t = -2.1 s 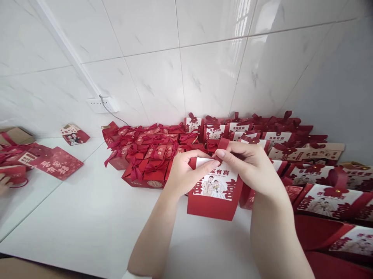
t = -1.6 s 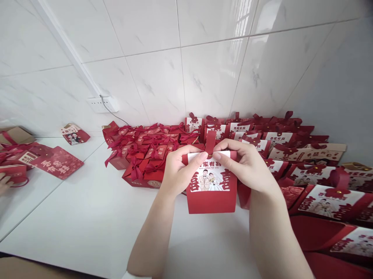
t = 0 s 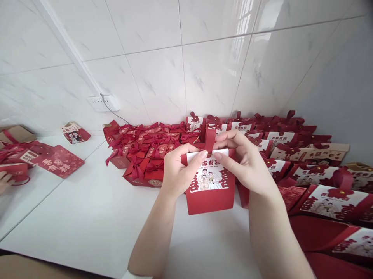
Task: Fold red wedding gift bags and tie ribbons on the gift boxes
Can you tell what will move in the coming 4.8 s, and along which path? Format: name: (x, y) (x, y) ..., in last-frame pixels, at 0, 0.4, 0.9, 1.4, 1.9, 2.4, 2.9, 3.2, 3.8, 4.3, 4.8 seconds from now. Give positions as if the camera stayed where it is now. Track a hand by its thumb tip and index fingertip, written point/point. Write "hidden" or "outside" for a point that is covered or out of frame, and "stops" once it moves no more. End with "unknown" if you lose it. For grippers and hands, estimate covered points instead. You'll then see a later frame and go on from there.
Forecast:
red gift box with white wedding couple label: (210, 182) (210, 182) (211, 183) (210, 183) (210, 183) (213, 184) (210, 178) (208, 177) (197, 162) (206, 162) (205, 175)
left hand: (209, 154)/(202, 161) (208, 154)/(204, 159) (206, 154)/(203, 159) (207, 156)/(204, 158) (210, 160)/(207, 162) (211, 162)/(211, 161) (203, 149)/(196, 161) (202, 147)/(197, 159) (180, 134)/(184, 137) (177, 138)/(183, 138) (175, 139)/(178, 132)
right hand: (215, 153)/(216, 143) (214, 155)/(215, 147) (214, 155)/(221, 148) (215, 157)/(220, 149) (213, 149)/(217, 152) (214, 150)/(222, 157) (221, 142)/(226, 150) (222, 141)/(223, 143) (211, 141)/(216, 152) (220, 135)/(222, 148) (211, 141)/(217, 155)

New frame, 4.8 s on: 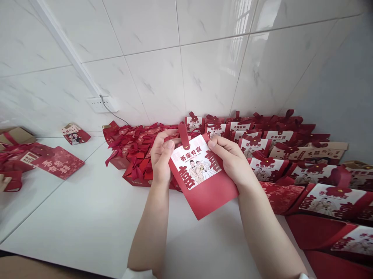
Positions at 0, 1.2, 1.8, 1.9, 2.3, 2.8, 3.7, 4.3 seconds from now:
red gift box with white wedding couple label: (202, 174) (203, 171) (214, 149) (212, 150) (200, 139) (198, 142) (189, 150) (203, 161)
left hand: (172, 139)/(175, 132) (192, 147)/(188, 140) (202, 168)/(199, 146) (200, 158)/(199, 147) (188, 142)/(190, 139) (180, 138)/(185, 136) (169, 145)/(187, 142) unknown
right hand: (209, 141)/(215, 154) (208, 143)/(215, 156) (235, 126)/(233, 138) (232, 127)/(230, 139) (218, 133)/(213, 130) (218, 135)/(211, 143) (219, 135)/(216, 132) (223, 136)/(229, 155)

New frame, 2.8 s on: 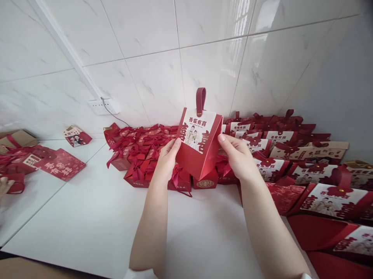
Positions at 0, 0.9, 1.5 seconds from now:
red gift box with white wedding couple label: (198, 143) (190, 151) (203, 162)
left hand: (181, 139)/(186, 137) (169, 147)/(187, 143) unknown
right hand: (218, 136)/(211, 144) (219, 136)/(216, 133) (223, 136)/(229, 156)

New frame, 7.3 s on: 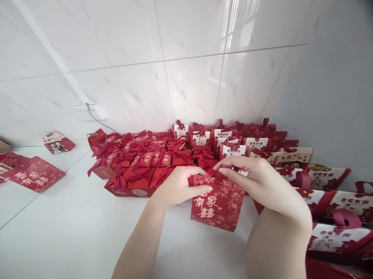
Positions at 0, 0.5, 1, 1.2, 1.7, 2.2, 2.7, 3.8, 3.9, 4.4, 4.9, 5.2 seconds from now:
red floral gift box with Chinese characters: (217, 201) (192, 201) (191, 194) (190, 191) (188, 187) (190, 182) (203, 192) (195, 185) (194, 186) (193, 184) (200, 190) (198, 188)
left hand: (213, 189)/(211, 181) (194, 170)/(187, 179) (196, 169)/(190, 172) (194, 167)/(188, 171) (186, 157)/(182, 164) (189, 159)/(185, 162) (195, 165)/(193, 167) (188, 161)/(187, 165) (187, 161)/(186, 165) (194, 166)/(188, 168) (200, 173)/(194, 170) (199, 176)/(190, 178)
right hand: (221, 168)/(215, 176) (196, 156)/(195, 165) (193, 154)/(189, 155) (194, 152)/(191, 152) (193, 157)/(192, 159) (191, 159)/(193, 164) (194, 166)/(199, 169) (188, 159)/(197, 167) (188, 160)/(197, 167) (196, 150)/(207, 161) (194, 156)/(200, 161) (190, 160)/(197, 164)

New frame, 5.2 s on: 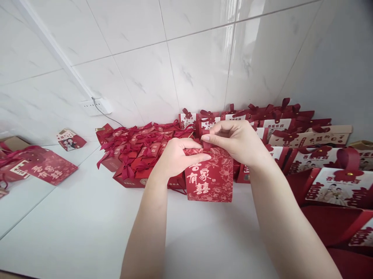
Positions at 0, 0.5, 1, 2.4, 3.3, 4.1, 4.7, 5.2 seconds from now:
red floral gift box with Chinese characters: (210, 173) (212, 170) (210, 163) (208, 173) (208, 177) (212, 179) (207, 155) (197, 151)
left hand: (211, 157)/(201, 160) (217, 148)/(206, 157) (202, 138)/(200, 143) (201, 140)/(198, 147) (212, 154)/(203, 160) (216, 152)/(207, 160) (193, 129)/(198, 133) (179, 125)/(178, 129)
right hand: (200, 137)/(208, 143) (200, 134)/(210, 139) (206, 135)/(209, 141) (207, 142)/(211, 148) (202, 145)/(218, 153) (203, 139)/(212, 144) (228, 115)/(232, 123) (202, 141)/(207, 152)

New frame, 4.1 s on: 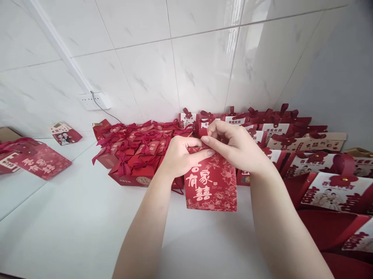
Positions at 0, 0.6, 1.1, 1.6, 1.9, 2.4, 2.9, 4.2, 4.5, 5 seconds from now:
red floral gift box with Chinese characters: (210, 178) (206, 154) (196, 149) (203, 138) (198, 140) (210, 127) (207, 132) (202, 143) (204, 139) (204, 140)
left hand: (216, 151)/(206, 159) (194, 127)/(198, 131) (180, 122)/(178, 127) (186, 124)/(192, 124) (181, 125)/(186, 124) (188, 141)/(188, 151) (196, 146)/(201, 142) (194, 153)/(197, 149) (193, 155)/(195, 144) (194, 152)/(196, 151)
right hand: (204, 138)/(212, 143) (230, 114)/(233, 123) (202, 138)/(206, 151) (214, 125)/(217, 139) (209, 132)/(219, 146) (225, 116)/(225, 130) (222, 117)/(217, 129) (213, 155)/(207, 158) (215, 150)/(211, 155) (215, 150)/(213, 156)

